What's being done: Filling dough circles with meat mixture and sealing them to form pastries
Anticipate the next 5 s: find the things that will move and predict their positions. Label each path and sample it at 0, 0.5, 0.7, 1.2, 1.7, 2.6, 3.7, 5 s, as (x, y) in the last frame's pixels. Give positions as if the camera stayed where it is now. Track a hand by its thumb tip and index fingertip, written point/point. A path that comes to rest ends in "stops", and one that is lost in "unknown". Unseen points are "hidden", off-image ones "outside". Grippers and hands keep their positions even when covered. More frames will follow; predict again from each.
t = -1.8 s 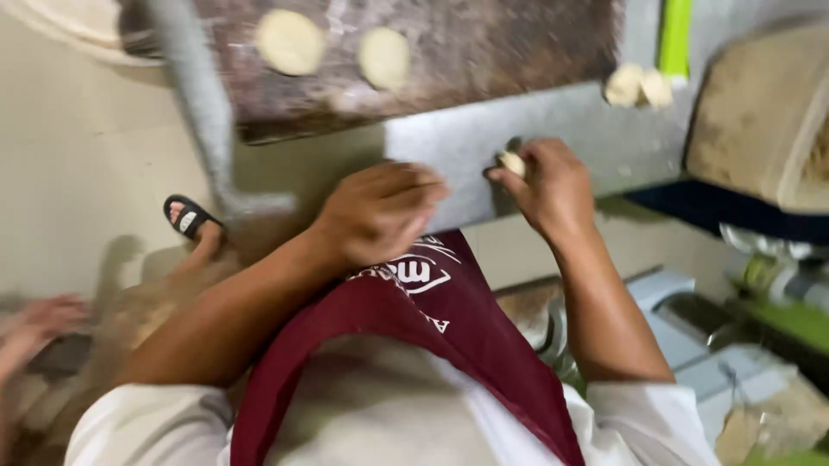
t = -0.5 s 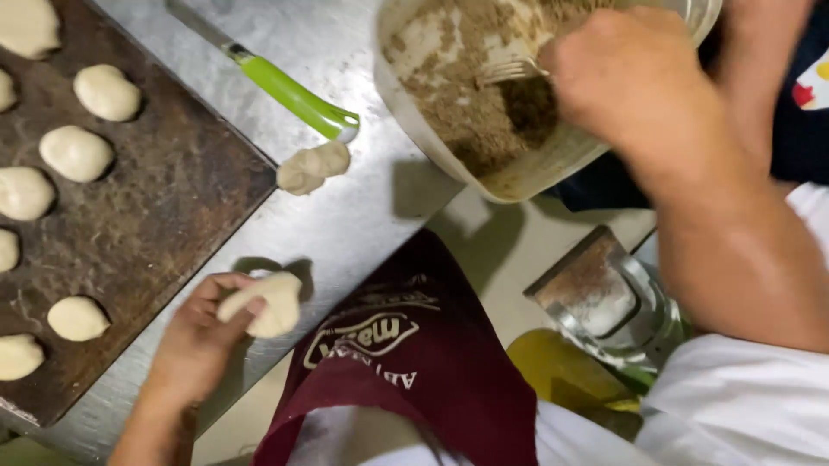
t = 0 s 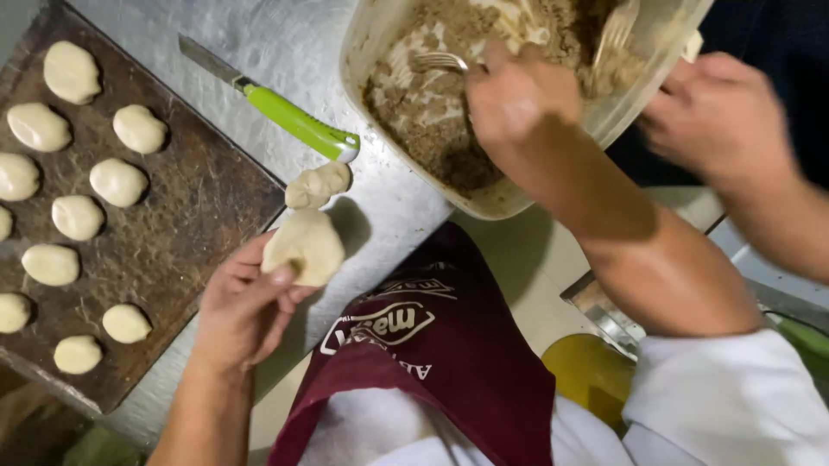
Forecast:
round dough pastry: (304, 249) (423, 106) (376, 114) (433, 150) (429, 128) (310, 289) (198, 299) (155, 278)
round dough pastry: (332, 179) (332, 179) (332, 179) (332, 179) (332, 179) (332, 179) hidden (341, 252)
metal fork: (460, 63) (492, 151) (539, 159) (576, 148) (543, 88) hidden hidden (462, 124)
left hand: (294, 277)/(304, 239) (413, 140)/(415, 94) (377, 136)/(383, 107) (425, 170)/(434, 133) (398, 137)/(414, 101) (300, 316)/(278, 297) (3, 427)/outside (363, 297)/(352, 256)
right hand: (485, 128)/(491, 98) (536, 154)/(512, 150) (597, 158)/(556, 161) (616, 170)/(591, 163) (584, 144)/(549, 117) (304, 306)/(293, 304) (159, 332)/(143, 309) (307, 238)/(303, 229)

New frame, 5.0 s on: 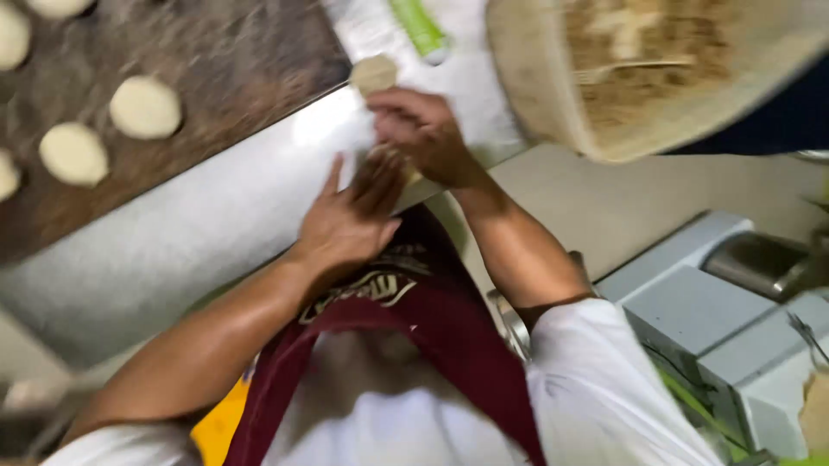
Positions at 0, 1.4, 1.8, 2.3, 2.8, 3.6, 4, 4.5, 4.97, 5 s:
round dough pastry: (399, 166) (447, 107) (530, 34) (572, 26) (590, 32) (348, 188) (348, 185) (345, 180) (219, 72) (219, 68)
metal fork: (632, 66) (598, 76) (700, 35) (722, 36) (719, 44) (647, 90) stops
left hand: (400, 222)/(407, 175) (455, 111)/(449, 84) (544, 33)/(536, 18) (615, 41)/outside (633, 35)/outside (360, 216)/(334, 152) (342, 184)/(340, 180) (316, 187)/(308, 147) (141, 164)/(115, 125) (131, 160)/(104, 120)
right hand: (393, 131)/(382, 122) (633, 92)/(628, 111) (755, 98)/(718, 89) (783, 84)/(760, 70) (745, 81)/(728, 81) (363, 203)/(354, 189) (368, 186)/(354, 140) (361, 173)/(339, 137) (243, 112)/(212, 96) (256, 105)/(227, 91)

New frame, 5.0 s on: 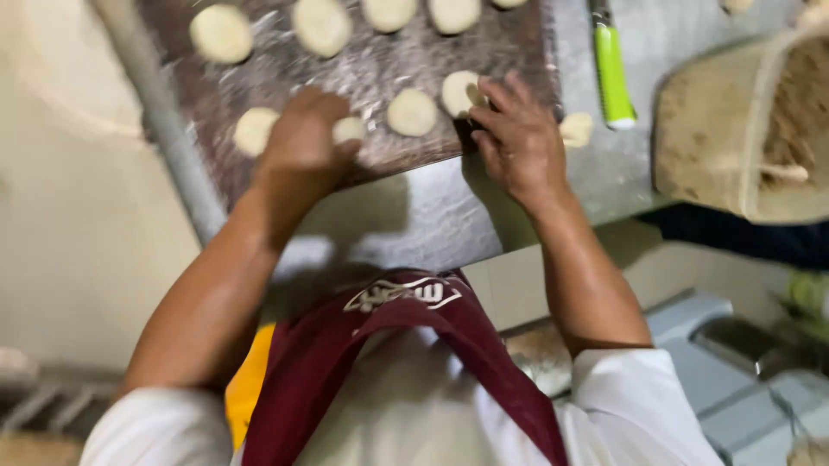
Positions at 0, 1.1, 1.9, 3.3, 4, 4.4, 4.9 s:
round dough pastry: (576, 129) (595, 208) (585, 158) (737, 180) (565, 203) (557, 197) (546, 196)
metal fork: (784, 172) (784, 172) (714, 148) (740, 158) (762, 164) stops
left hand: (353, 150)/(343, 113) (576, 237)/(577, 217) (611, 142)/(606, 138) (771, 202)/(747, 153) (580, 212)/(584, 191) (555, 193)/(566, 196) (517, 187)/(528, 162)
right hand: (491, 129)/(486, 114) (695, 204)/(671, 204) (741, 160)/(743, 188) outside/(828, 171) (588, 203)/(589, 198) (575, 197)/(584, 163) (557, 206)/(552, 177)

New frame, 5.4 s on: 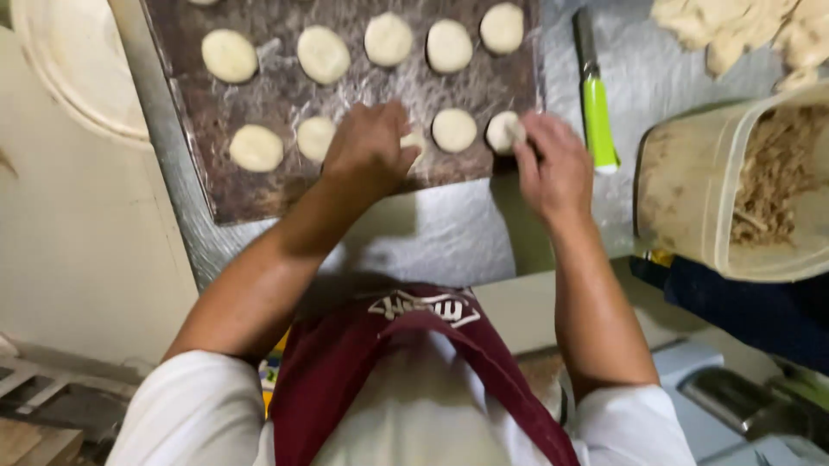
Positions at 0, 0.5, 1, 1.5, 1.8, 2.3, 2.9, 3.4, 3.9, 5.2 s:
green-handled utility knife: (595, 96) (595, 96) (595, 96) (595, 96) (595, 96) (595, 96) (595, 96) (595, 96) (595, 96) (274, 185)
left hand: (422, 149)/(396, 131) (467, 184)/(471, 134) (479, 120)/(465, 55) (436, 88)/(403, 28) (402, 27)/outside (277, 1)/outside (288, 130)/(259, 65) (304, 205)/(277, 146) (422, 180)/(404, 135) (266, 209)/(245, 181)
right hand: (510, 152)/(516, 132) (472, 173)/(482, 130) (466, 82)/(479, 35) (455, 5)/outside outside (335, 17)/outside (315, 107)/(316, 64) (350, 192)/(341, 147) (562, 109)/(561, 91) (331, 232)/(283, 173)

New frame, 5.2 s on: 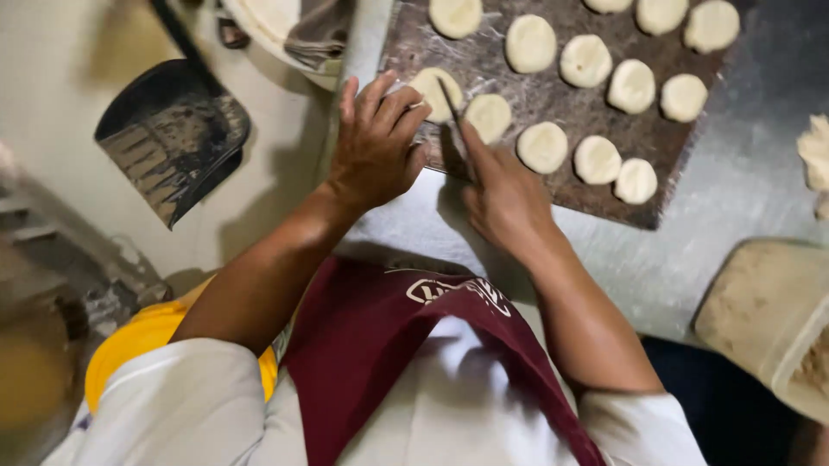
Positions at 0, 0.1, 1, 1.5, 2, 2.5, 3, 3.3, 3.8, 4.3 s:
green-handled utility knife: (459, 127) (466, 143) (560, 197) (618, 208) (666, 231) (649, 194) (478, 60) (511, 71) (565, 77) (611, 89)
left hand: (426, 145)/(428, 112) (438, 143)/(433, 101) (517, 197)/(540, 153) (579, 209)/(603, 166) (608, 234)/(621, 188) (539, 153)/(551, 112) (453, 60)/(441, 13) (469, 64)/(465, 8) (529, 101)/(536, 42) (577, 123)/(603, 62)
right hand: (476, 192)/(464, 121) (484, 205)/(473, 139) (551, 253)/(561, 194) (615, 261)/(617, 204) (659, 275)/(656, 223) (653, 247)/(644, 183) (495, 110)/(483, 53) (530, 128)/(514, 58) (569, 146)/(569, 80) (607, 155)/(610, 96)

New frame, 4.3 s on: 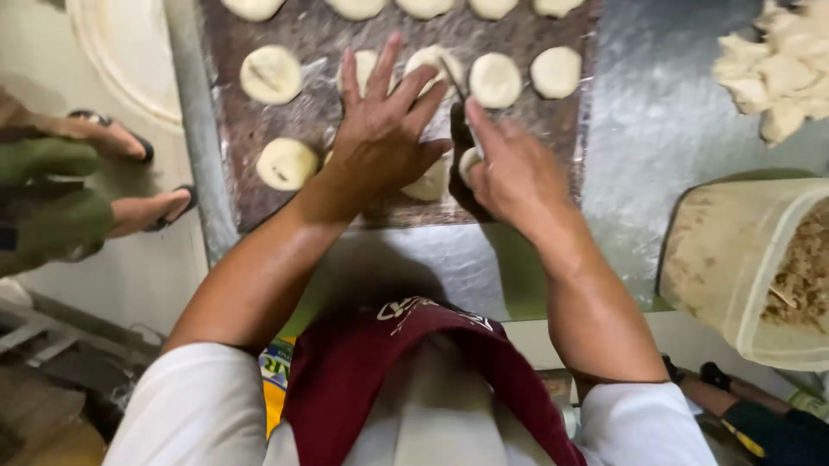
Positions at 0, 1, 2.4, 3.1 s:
green-handled utility knife: (462, 101) (584, 101) (349, 36) (453, 30)
left hand: (446, 142)/(443, 77) (562, 130)/(554, 73) (338, 39)/outside (416, 35)/outside
right hand: (486, 166)/(473, 101) (604, 166)/(593, 105) (376, 89)/(357, 8) (471, 98)/(459, 29)

